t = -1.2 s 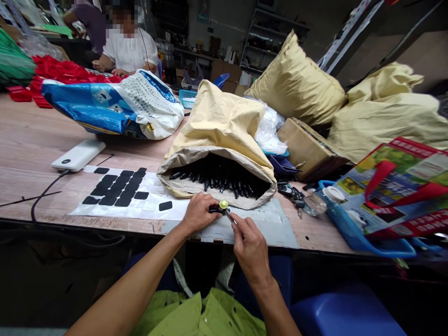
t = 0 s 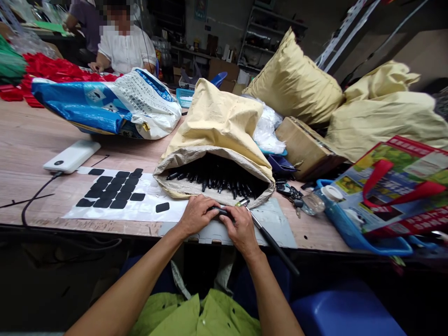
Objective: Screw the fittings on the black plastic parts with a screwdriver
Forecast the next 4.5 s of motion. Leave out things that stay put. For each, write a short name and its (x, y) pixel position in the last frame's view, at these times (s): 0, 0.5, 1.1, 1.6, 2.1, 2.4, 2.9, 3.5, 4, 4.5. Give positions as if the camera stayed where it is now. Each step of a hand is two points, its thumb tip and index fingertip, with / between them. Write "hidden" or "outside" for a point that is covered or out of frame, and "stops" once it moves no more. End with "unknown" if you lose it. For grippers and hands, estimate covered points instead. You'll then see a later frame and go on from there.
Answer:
slim black plastic part: (220, 211) (219, 213) (222, 215) (220, 214) (221, 214) (219, 214) (209, 268) hidden hidden hidden
slim black plastic part: hidden hidden hidden hidden hidden hidden hidden (204, 188) (212, 199) (219, 210)
left hand: (218, 211)/(221, 210) (218, 213)/(220, 214) (219, 214)/(221, 212) (221, 216)/(222, 214) (220, 216)/(223, 213) (220, 216)/(222, 211) (206, 270)/(210, 268) (211, 190)/(205, 189) (212, 202)/(209, 201) (220, 214)/(220, 208)
right hand: (223, 215)/(222, 209) (222, 216)/(222, 217) (220, 219)/(222, 215) (226, 215)/(224, 219) (219, 222)/(224, 219) (221, 222)/(223, 217) (248, 217)/(241, 210) (241, 217)/(236, 215) (241, 216)/(236, 215) (256, 222)/(256, 220)

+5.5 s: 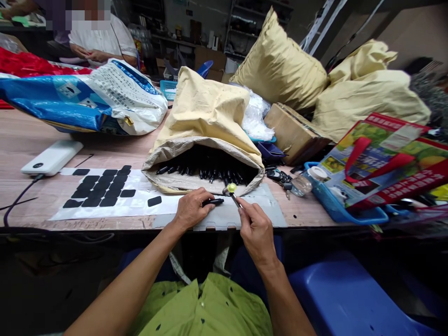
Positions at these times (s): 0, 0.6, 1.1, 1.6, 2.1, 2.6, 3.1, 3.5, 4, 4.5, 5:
small yellow-faced mallet with black handle: (244, 215) (246, 217) (255, 215) (264, 224) stops
slim black plastic part: (211, 202) (211, 200) (212, 201) (218, 202) (220, 206) (219, 208) (218, 207) (219, 205) (219, 204) (216, 206) (216, 207)
left hand: (212, 204)/(214, 200) (212, 201)/(214, 199) (211, 201)/(214, 199) (214, 204)/(219, 200) (213, 206)/(216, 207) (215, 209)/(216, 210) (214, 206)/(215, 208) stops
right hand: (242, 210)/(235, 197) (242, 213)/(237, 198) (254, 213)/(249, 204) (222, 208)/(223, 203) (221, 210)/(224, 213) (221, 211)/(223, 214) (220, 208)/(223, 215) (220, 208)/(222, 210) stops

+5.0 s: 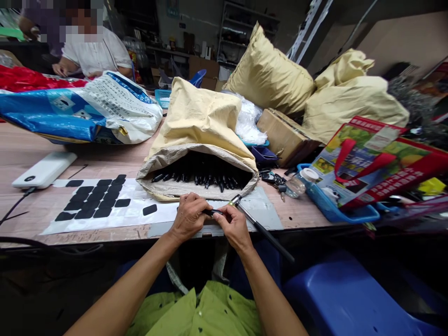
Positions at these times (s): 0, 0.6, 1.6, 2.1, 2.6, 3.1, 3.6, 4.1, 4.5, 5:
small yellow-faced mallet with black handle: (260, 228) (260, 228) (252, 219) (250, 220) (252, 222) (252, 223) (251, 216) (234, 220) (234, 221) (239, 218)
slim black plastic part: (211, 212) (213, 212) (205, 253) hidden hidden hidden hidden hidden hidden hidden
slim black plastic part: hidden hidden hidden hidden hidden (204, 196) (213, 206) stops
left hand: (207, 211)/(211, 210) (211, 213)/(214, 210) (201, 256)/(206, 253) (208, 235)/(205, 240) (177, 173)/(174, 174) (200, 198)/(199, 195) (211, 210)/(210, 205) stops
right hand: (215, 214)/(216, 215) (216, 219)/(216, 211) (241, 213)/(239, 209) (239, 208)/(241, 205) (239, 208)/(240, 205) (240, 209)/(241, 207) (247, 208)/(243, 207) (229, 210)/(224, 203) (230, 210)/(224, 202) (231, 207)/(227, 200)

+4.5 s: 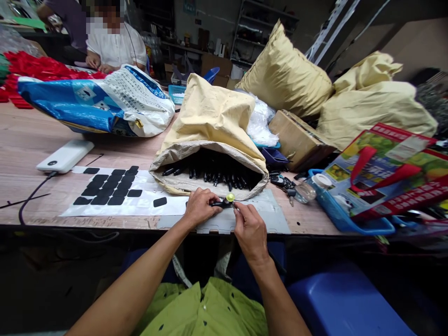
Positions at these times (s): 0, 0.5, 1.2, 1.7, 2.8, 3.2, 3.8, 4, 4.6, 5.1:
small yellow-faced mallet with black handle: (243, 220) (248, 218) (266, 224) stops
slim black plastic part: (220, 204) (221, 204) (219, 205) (218, 206) (215, 198) (217, 203) (220, 206) (220, 207) (217, 219) hidden
left hand: (221, 208)/(220, 203) (220, 208)/(220, 202) (217, 207)/(219, 202) (222, 207)/(221, 206) (218, 198)/(219, 196) (222, 207)/(222, 200) (220, 207)/(223, 207) (220, 207)/(223, 207) (222, 223)/(226, 220) (213, 268)/(216, 260)
right hand: (240, 209)/(234, 201) (241, 207)/(237, 199) (222, 211)/(223, 201) (222, 209)/(221, 208) (220, 210)/(219, 201) (226, 205)/(224, 196) (223, 206)/(224, 208) (223, 206)/(225, 209) (234, 214)/(231, 200) (242, 212)/(237, 203)

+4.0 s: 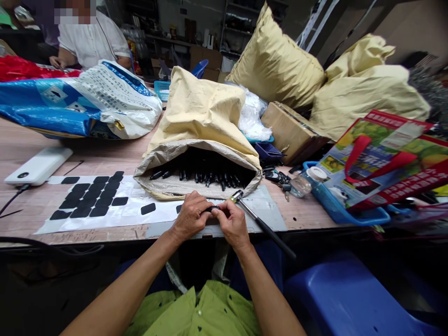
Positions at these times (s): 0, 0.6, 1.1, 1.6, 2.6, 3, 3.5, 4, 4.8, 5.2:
small yellow-faced mallet with black handle: (261, 223) (261, 223) (261, 223) (261, 223) (258, 219) (238, 226) (235, 227) (232, 225) (263, 227) (263, 227)
slim black plastic part: (212, 209) (209, 223) hidden hidden hidden hidden hidden hidden hidden hidden
slim black plastic part: hidden hidden hidden hidden (212, 208) (212, 205) (212, 206) (211, 204) (203, 193) (200, 191)
left hand: (212, 209)/(215, 209) (214, 227)/(218, 223) (209, 273)/(212, 264) (161, 173)/(162, 170) (212, 209)/(212, 204) (214, 210)/(214, 204) (213, 209)/(212, 204) (213, 209)/(210, 206) (205, 195)/(208, 193) (202, 195)/(205, 191)
right hand: (215, 209)/(217, 211) (225, 217)/(223, 202) (234, 214)/(229, 205) (231, 214)/(226, 207) (254, 213)/(250, 208) (234, 218)/(227, 206) (234, 219)/(226, 205) (229, 217)/(221, 204) (207, 208)/(208, 197) (205, 204)/(201, 201)

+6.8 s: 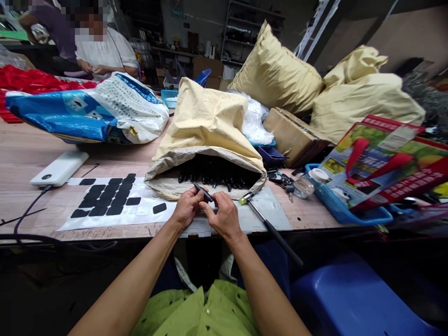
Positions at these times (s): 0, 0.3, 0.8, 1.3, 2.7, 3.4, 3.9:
slim black plastic part: hidden hidden hidden hidden hidden (177, 178) (221, 208)
left hand: (205, 191)/(206, 190) (206, 194)/(206, 193) (207, 195)/(206, 193) (210, 198)/(208, 194) (213, 273)/(213, 267) (182, 180)/(176, 181) (221, 211)/(220, 206)
right hand: (203, 202)/(209, 204) (205, 201)/(210, 205) (207, 201)/(212, 205) (209, 206)/(214, 208) (250, 206)/(253, 205) (250, 206)/(251, 204) (259, 214)/(260, 213)

